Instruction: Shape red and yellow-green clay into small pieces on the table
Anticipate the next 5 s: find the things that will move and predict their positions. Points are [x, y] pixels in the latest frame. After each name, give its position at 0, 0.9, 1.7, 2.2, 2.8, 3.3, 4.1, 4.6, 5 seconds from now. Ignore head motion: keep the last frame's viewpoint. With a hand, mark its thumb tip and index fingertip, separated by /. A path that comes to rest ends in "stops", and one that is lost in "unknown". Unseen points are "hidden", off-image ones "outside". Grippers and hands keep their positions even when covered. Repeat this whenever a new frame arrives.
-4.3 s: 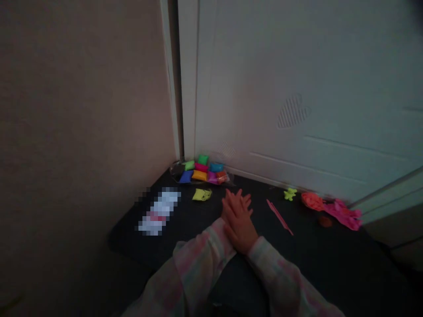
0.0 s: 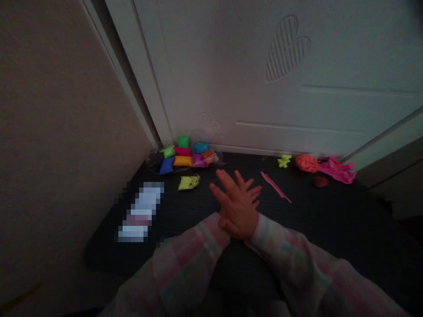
left hand: [229, 180]/[243, 175] [229, 182]/[247, 189] [245, 202]/[244, 193] [246, 203]/[243, 191] [245, 202]/[241, 192] [245, 202]/[242, 191] [248, 207]/[244, 193] stops
right hand: [219, 228]/[208, 188] [238, 209]/[235, 203] [246, 206]/[241, 199] [245, 205]/[243, 199] [244, 207]/[241, 199] stops

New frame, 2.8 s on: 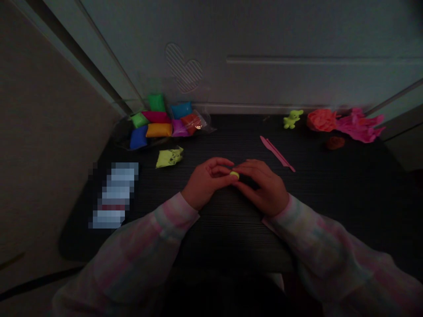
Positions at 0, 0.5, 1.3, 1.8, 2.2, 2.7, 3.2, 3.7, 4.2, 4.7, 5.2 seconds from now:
left hand: [237, 178]/[233, 165] [237, 178]/[234, 163] [241, 183]/[237, 165] [240, 183]/[238, 163] [240, 181]/[236, 164] [237, 179]/[244, 159] [240, 183]/[240, 161] [240, 180]/[238, 160] stops
right hand: [236, 183]/[232, 174] [234, 185]/[230, 174] [235, 185]/[231, 177] [236, 183]/[233, 175] [235, 185]/[232, 176] [239, 188]/[237, 174] [240, 187]/[234, 175] [240, 184]/[235, 177] [239, 186]/[234, 175] [244, 178]/[240, 171] [240, 178]/[240, 174]

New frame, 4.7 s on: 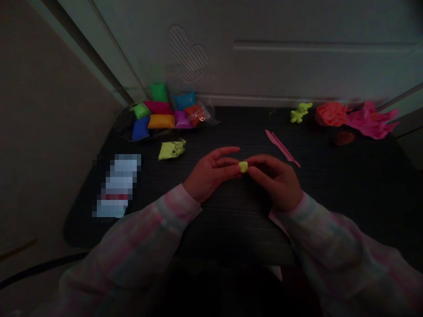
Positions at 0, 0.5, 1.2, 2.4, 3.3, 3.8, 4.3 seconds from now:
small yellow-green clay piece: [243, 166] [243, 165] [242, 164] [240, 168] [242, 173] [244, 176] [246, 173]
left hand: [240, 170]/[239, 151] [241, 173]/[238, 153] [241, 169]/[241, 159] [240, 170]/[239, 153] [243, 175]/[241, 156] [244, 176]/[241, 157] [244, 175]/[248, 154]
right hand: [247, 171]/[243, 164] [244, 172]/[243, 168] [246, 166]/[244, 169] [240, 177]/[235, 165] [240, 179]/[234, 171] [241, 179]/[235, 174] [242, 182]/[240, 169]

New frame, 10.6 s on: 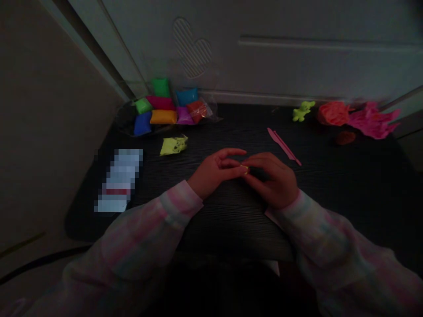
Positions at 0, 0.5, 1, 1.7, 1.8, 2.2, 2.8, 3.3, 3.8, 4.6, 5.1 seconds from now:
small yellow-green clay piece: [246, 170] [245, 171] [247, 171] [245, 167] [245, 168] [243, 167] [242, 168] [244, 167] [244, 167] [236, 163] [235, 162]
left hand: [247, 171]/[246, 153] [246, 173]/[245, 154] [245, 169]/[247, 151] [246, 172]/[247, 155] [246, 171]/[246, 155] [245, 172]/[245, 152] [244, 169]/[242, 151] [243, 168]/[244, 149] [245, 170]/[243, 150] [235, 170]/[242, 155] [235, 168]/[239, 154]
right hand: [244, 175]/[241, 168] [243, 176]/[240, 169] [244, 179]/[244, 168] [246, 173]/[243, 167] [245, 173]/[242, 166] [244, 173]/[240, 166] [242, 173]/[240, 166] [244, 173]/[241, 164] [245, 171]/[240, 165] [241, 168]/[236, 160] [239, 166]/[237, 163]

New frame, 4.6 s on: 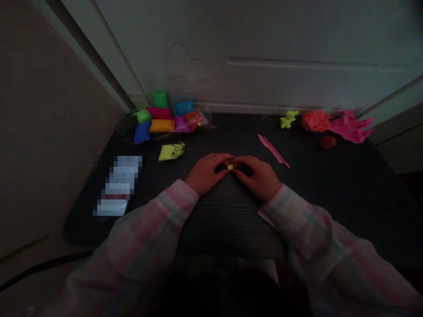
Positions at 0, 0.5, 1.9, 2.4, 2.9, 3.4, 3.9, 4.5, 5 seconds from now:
right hand: [235, 172]/[229, 164] [233, 169]/[231, 167] [233, 170]/[233, 170] stops

